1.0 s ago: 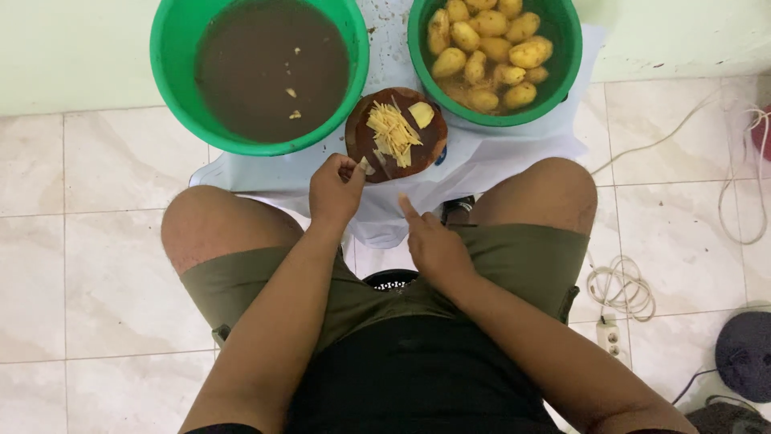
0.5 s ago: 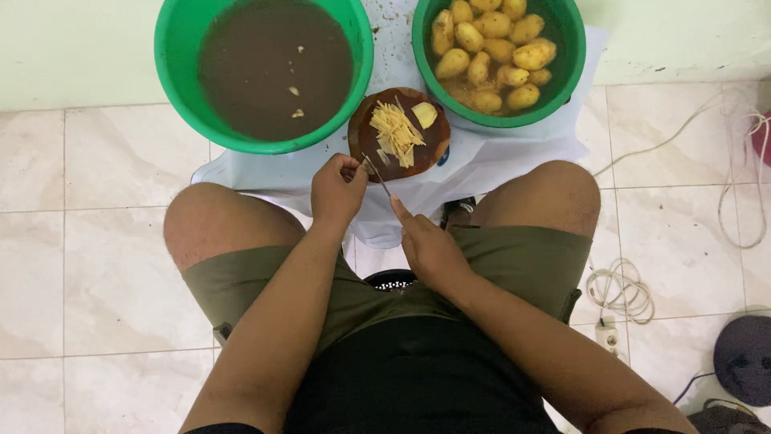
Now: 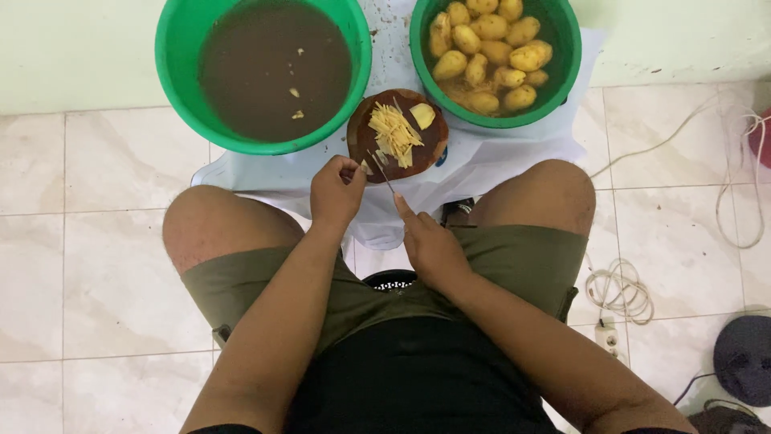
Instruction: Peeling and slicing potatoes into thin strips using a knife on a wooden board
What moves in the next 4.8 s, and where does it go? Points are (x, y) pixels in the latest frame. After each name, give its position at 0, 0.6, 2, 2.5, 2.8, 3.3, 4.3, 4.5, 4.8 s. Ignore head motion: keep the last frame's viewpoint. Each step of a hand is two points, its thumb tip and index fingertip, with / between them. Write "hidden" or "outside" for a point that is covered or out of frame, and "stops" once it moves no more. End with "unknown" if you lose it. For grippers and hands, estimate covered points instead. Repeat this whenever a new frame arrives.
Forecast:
kitchen knife with dark handle: (389, 186) (382, 191) (391, 190) (404, 171) (413, 172) (417, 171) (492, 170) (489, 169) (473, 180)
left hand: (358, 172)/(356, 173) (358, 171)/(357, 174) (357, 173)/(355, 174) (369, 157)/(366, 160) (373, 186)/(373, 180) (389, 175)/(398, 153) (428, 126)/(417, 116) (436, 127)/(426, 117) (396, 147)/(387, 141)
right hand: (409, 232)/(396, 197) (404, 235)/(390, 201) (406, 223)/(394, 186) (420, 219)/(413, 184) (426, 216)/(421, 186) (433, 217)/(426, 192) (488, 213)/(495, 178) (486, 212)/(493, 179) (471, 216)/(476, 183)

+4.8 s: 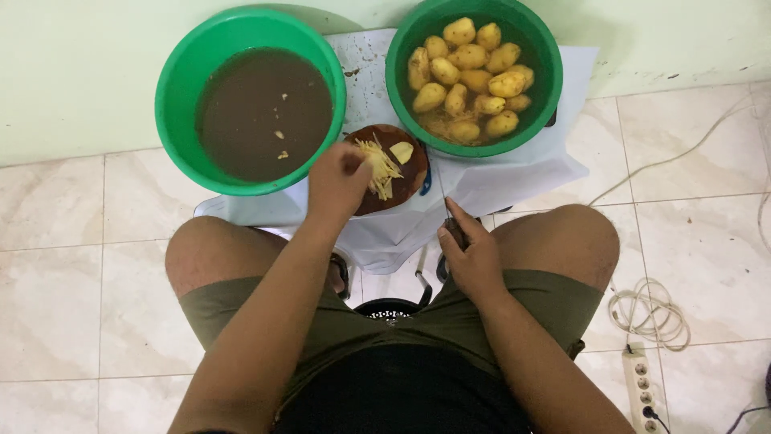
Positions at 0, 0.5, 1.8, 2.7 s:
kitchen knife with dark handle: (443, 198) (371, 221) (369, 196) (371, 192)
wide thin potato slice: hidden (332, 198) (355, 184) (356, 181)
left hand: (368, 168)/(361, 163) (323, 205)/(323, 198) (349, 187)/(349, 179) (349, 192)/(346, 179)
right hand: (442, 234)/(447, 200) (391, 250)/(379, 226) (393, 242)/(375, 206) (391, 238)/(379, 202)

